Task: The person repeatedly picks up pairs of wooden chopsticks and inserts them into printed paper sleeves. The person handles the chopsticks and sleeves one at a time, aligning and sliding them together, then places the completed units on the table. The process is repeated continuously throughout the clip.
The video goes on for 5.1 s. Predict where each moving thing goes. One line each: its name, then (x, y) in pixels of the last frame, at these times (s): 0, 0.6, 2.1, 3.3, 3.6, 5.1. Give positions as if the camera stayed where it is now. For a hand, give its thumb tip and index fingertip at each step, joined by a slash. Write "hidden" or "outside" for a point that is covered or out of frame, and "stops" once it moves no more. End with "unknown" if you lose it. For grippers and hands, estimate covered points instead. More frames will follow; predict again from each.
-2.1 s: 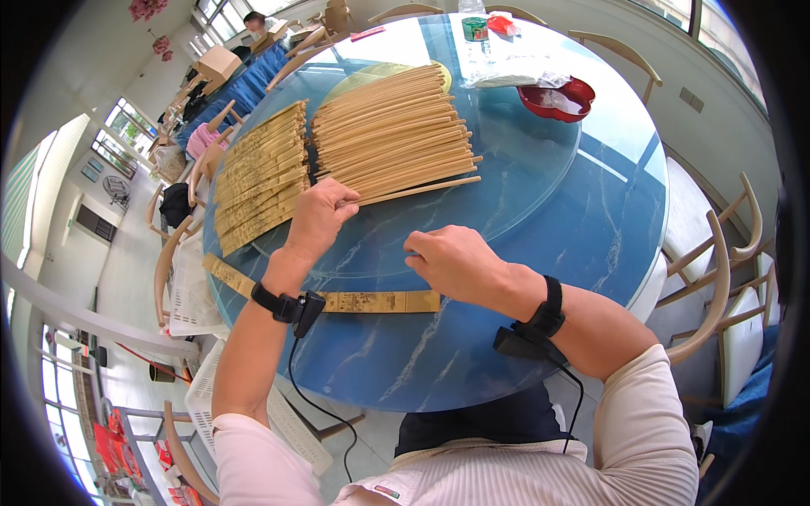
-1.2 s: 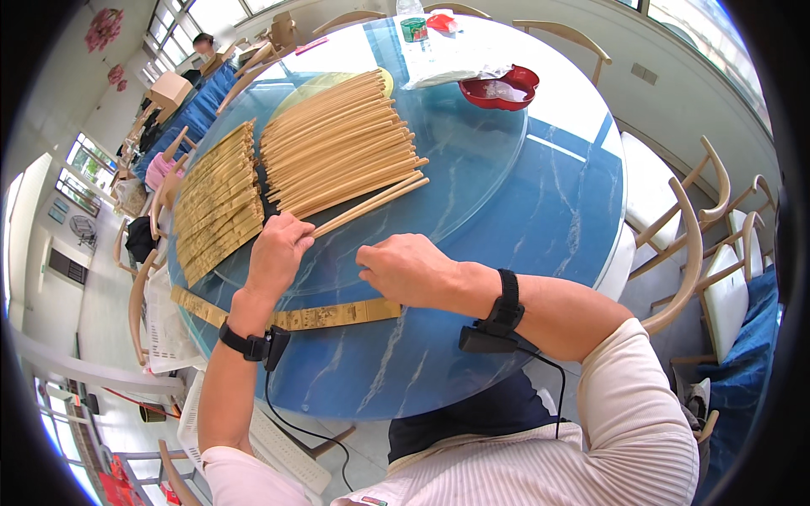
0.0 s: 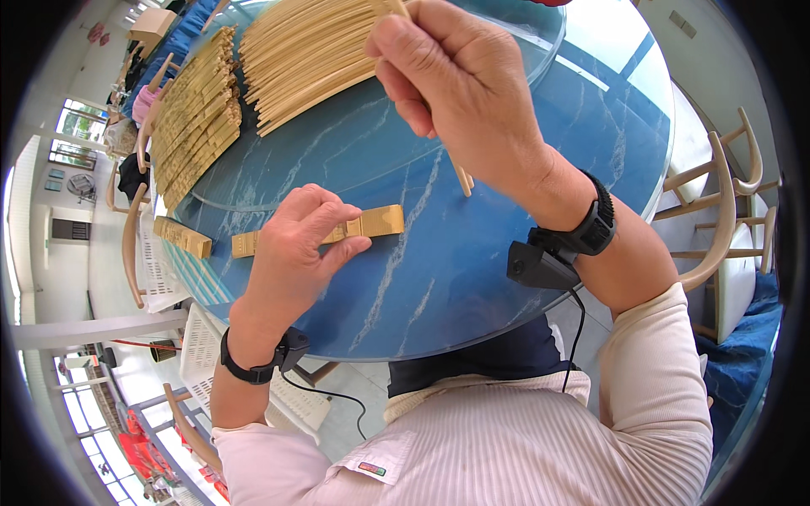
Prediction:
pair of wooden chopsticks: (440, 133) (399, 131) (390, 123) (365, 144) (355, 153) hidden
printed gold paper sleeve: (327, 230) (321, 223) (232, 141) (237, 129) (248, 122) (245, 129)
left hand: (363, 243)/(356, 210) (354, 239)/(344, 197) (232, 160)/(227, 126) (245, 150)/(243, 144) (269, 152)/(271, 143) (285, 130)/(296, 121)
right hand: (372, 29)/(387, 72) (348, 160)/(375, 155) (375, 140)/(371, 115) (362, 166)/(356, 146) (355, 153)/(368, 183) (367, 168)/(370, 177)

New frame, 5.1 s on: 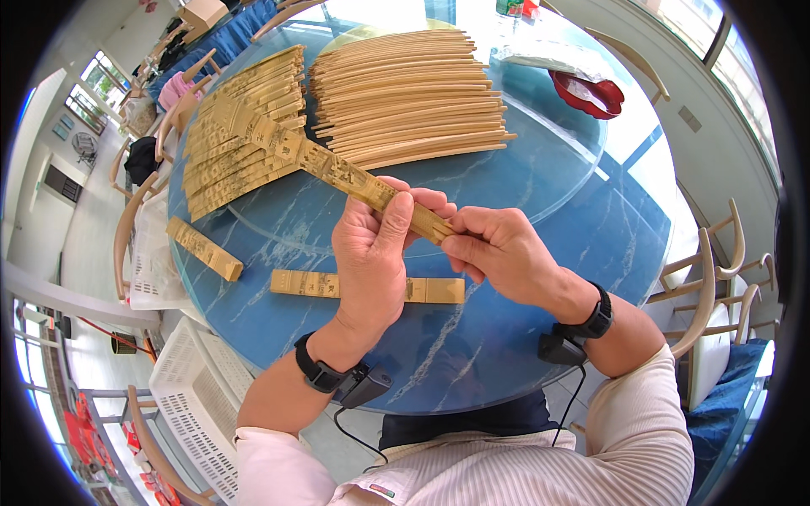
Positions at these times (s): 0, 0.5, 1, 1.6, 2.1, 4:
pair of wooden chopsticks: hidden (406, 241) (368, 245) hidden hidden hidden
printed gold paper sleeve: (327, 166) (280, 192) (289, 215) (322, 188) (354, 160) hidden
left hand: (396, 190)/(404, 183) (273, 152)/(306, 147) (230, 158)/(252, 164) (350, 167)/(376, 172) (428, 198)/(413, 172) (366, 173)/(367, 153)
right hand: (447, 242)/(444, 250) (446, 262)/(442, 268) (444, 287)/(422, 262) (438, 262)/(434, 254) (453, 230)/(470, 248) (423, 266)/(448, 255)

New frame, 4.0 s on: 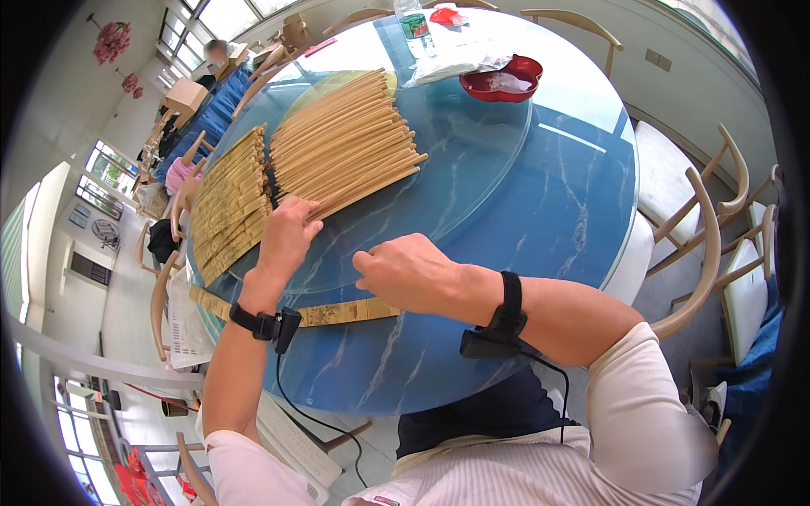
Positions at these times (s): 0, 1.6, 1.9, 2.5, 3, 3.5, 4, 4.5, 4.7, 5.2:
pair of wooden chopsticks: (364, 190) (392, 224) (399, 199) (401, 203) (401, 214) (395, 287) (404, 242) (407, 289) (400, 304) (411, 290)
small stack of printed gold paper sleeves: (332, 314) (332, 314) (332, 314) (336, 314) (335, 322) (301, 317) (347, 293) (332, 319) (339, 324) (333, 321)
left hand: (317, 223)/(314, 206) (308, 242)/(307, 238) (364, 321)/(362, 293) (359, 324)/(362, 299) (359, 328)/(356, 309) (375, 300)/(368, 290) (336, 313)/(331, 301) (296, 341)/(294, 332) (292, 342)/(287, 330) (287, 344)/(277, 334)
right hand: (363, 288)/(382, 274) (383, 230)/(388, 225) (386, 205)/(398, 199) (385, 209)/(392, 198) (388, 219)/(395, 214) (387, 301)/(379, 278) (399, 268)/(402, 255) (401, 302)/(402, 287) (396, 308)/(395, 299) (400, 301)/(401, 290)

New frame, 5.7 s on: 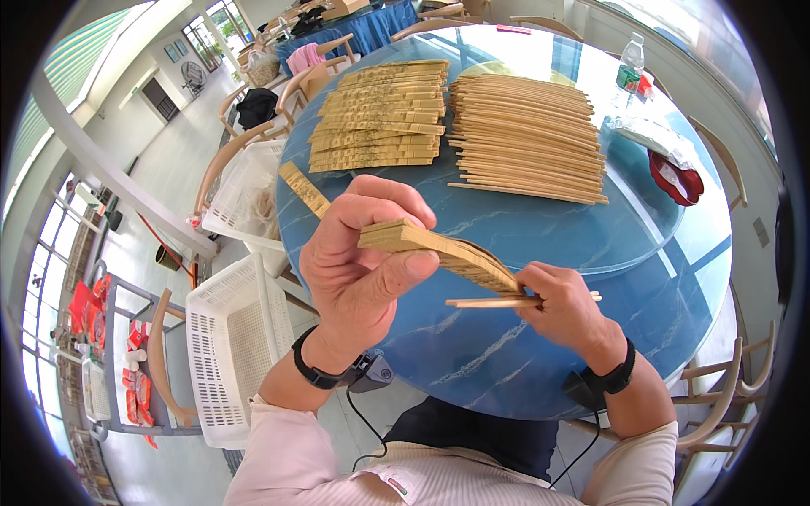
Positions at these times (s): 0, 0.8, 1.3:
small stack of printed gold paper sleeves: (458, 257) (430, 266) (440, 288)
left hand: (430, 271)/(400, 223) (356, 232)/(344, 208) (376, 253)/(375, 246)

